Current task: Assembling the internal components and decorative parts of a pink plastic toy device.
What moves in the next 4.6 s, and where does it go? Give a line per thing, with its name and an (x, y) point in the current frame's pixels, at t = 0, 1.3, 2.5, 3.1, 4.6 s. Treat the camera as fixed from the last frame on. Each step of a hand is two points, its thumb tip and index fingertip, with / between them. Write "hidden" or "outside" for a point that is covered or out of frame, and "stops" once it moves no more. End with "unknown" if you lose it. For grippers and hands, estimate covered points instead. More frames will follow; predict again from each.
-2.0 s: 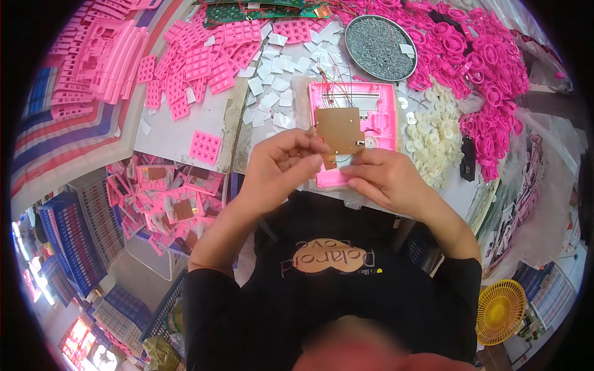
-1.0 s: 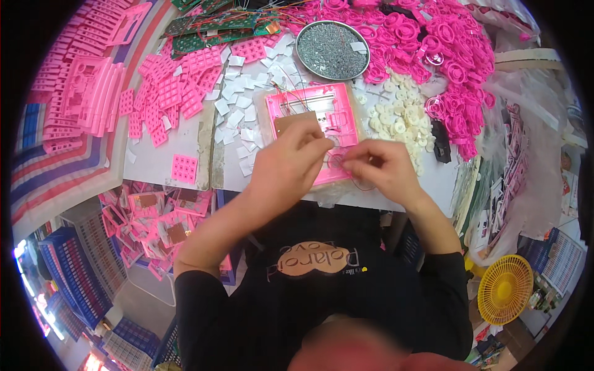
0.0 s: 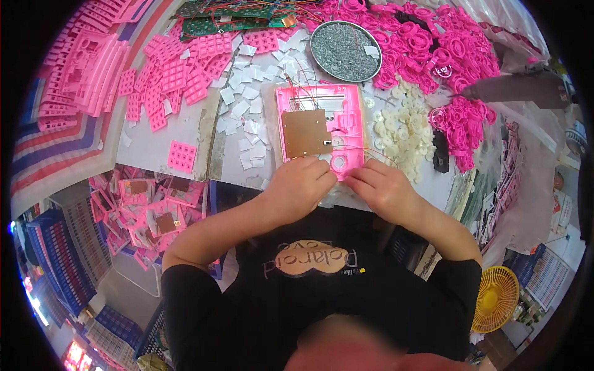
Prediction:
left hand: (327, 187)/(329, 181) (327, 180)/(337, 157) (306, 110)/(313, 90) (306, 101)/(312, 92) (323, 118)/(322, 115)
right hand: (361, 189)/(354, 181) (315, 94)/(327, 95) (330, 107)/(330, 91) (338, 98)/(340, 94) (339, 134)/(343, 129)

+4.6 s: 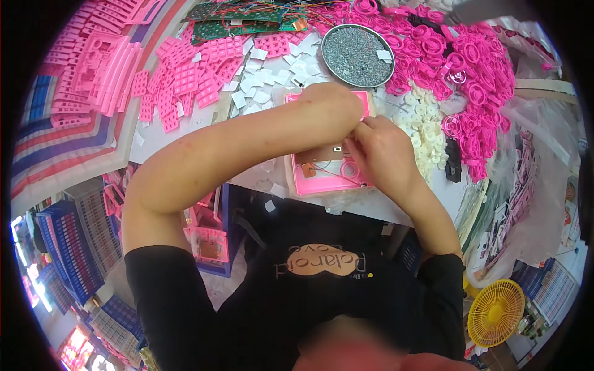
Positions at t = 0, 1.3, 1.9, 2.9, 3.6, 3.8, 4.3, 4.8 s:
left hand: (336, 124)/(335, 121) (332, 108)/(333, 105) (315, 98)/(308, 94) (313, 96)/(307, 90) (320, 105)/(315, 99) (323, 107)/(319, 101) (320, 116)/(319, 111) (310, 117)/(309, 113)
right hand: (352, 141)/(355, 136) (351, 138)/(341, 122) (363, 122)/(357, 112) (355, 129)/(356, 123) (348, 124)/(352, 118) (333, 105)/(337, 102) (337, 124)/(330, 103) (423, 91)/(424, 81)

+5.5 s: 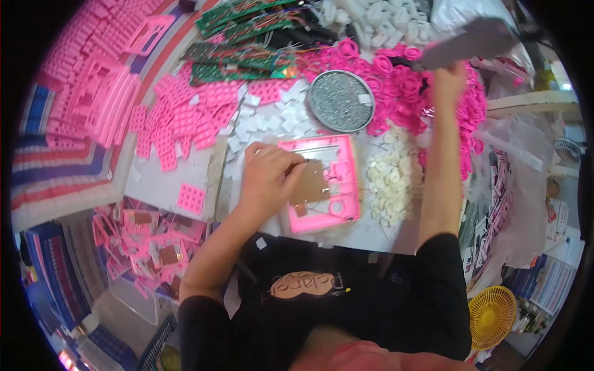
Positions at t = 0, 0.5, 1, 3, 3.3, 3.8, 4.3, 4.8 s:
white plastic motor housing: hidden (320, 177) (320, 176) (333, 176) (333, 176) (324, 177) (323, 180) (333, 178)
gray electric screwdriver: (470, 45) (470, 45) (470, 45) (468, 205) (453, 209) (429, 196) (411, 228) (485, 125)
left hand: (301, 166)/(300, 163) (300, 160)/(299, 156) (298, 175)/(303, 170) (318, 177)/(320, 173) (318, 187)/(318, 179) (311, 195)/(308, 171) stops
right hand: (439, 65)/(448, 57) (343, 187)/(330, 158) (329, 188)/(320, 170) (418, 210)/(413, 169) (376, 222)/(380, 186) (348, 198)/(355, 170) (330, 212)/(339, 198) (334, 193)/(327, 129)

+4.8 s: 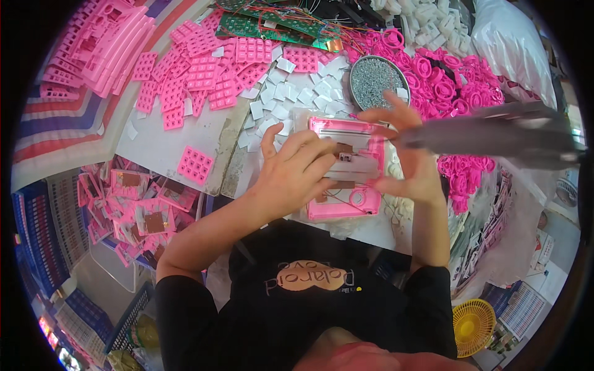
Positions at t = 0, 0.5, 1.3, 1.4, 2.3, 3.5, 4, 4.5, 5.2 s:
white plastic motor housing: (351, 166) (350, 138) (344, 131) (348, 132) (345, 134) (345, 134) (349, 135) (348, 135) hidden
gray electric screwdriver: (487, 135) (487, 135) (487, 135) (487, 135) (498, 105) (502, 205) (485, 150) (442, 102) (490, 88)
left hand: (327, 182)/(332, 159) (324, 169)/(319, 134) (328, 166)/(331, 135) (335, 144)/(337, 122) (370, 91)/(370, 85) (360, 167)/(361, 162) (350, 147)/(353, 130) (346, 147)/(351, 124) (199, 189)/(197, 176)
right hand: (368, 186)/(374, 117) (364, 132)/(360, 133) (363, 143)/(361, 128) (363, 144)/(363, 130) (449, 97)/(461, 67) (463, 198)/(473, 168) (431, 120)/(440, 113) (372, 108)/(384, 94) (438, 138)/(448, 121)

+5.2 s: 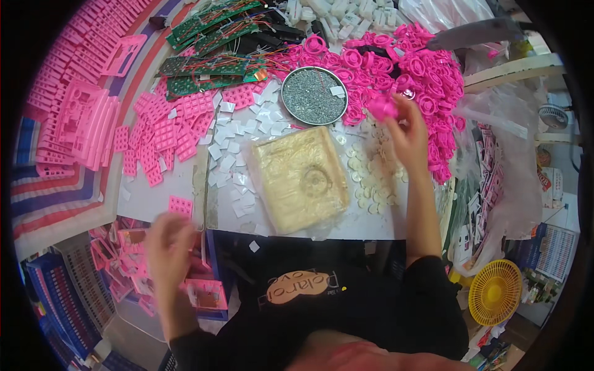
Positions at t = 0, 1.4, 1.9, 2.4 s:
pink ring-shaped knob: (382, 108) (315, 183) stops
pink front panel with keypad holes: hidden (82, 122) (76, 110) (180, 152)
left hand: (186, 227)/(182, 217) (94, 127)/(69, 117) (63, 147)/(56, 140) (159, 182)/(122, 145)
right hand: (387, 118)/(390, 99) (320, 172)/(323, 167) (391, 150)/(394, 134) (478, 157)/(491, 156)

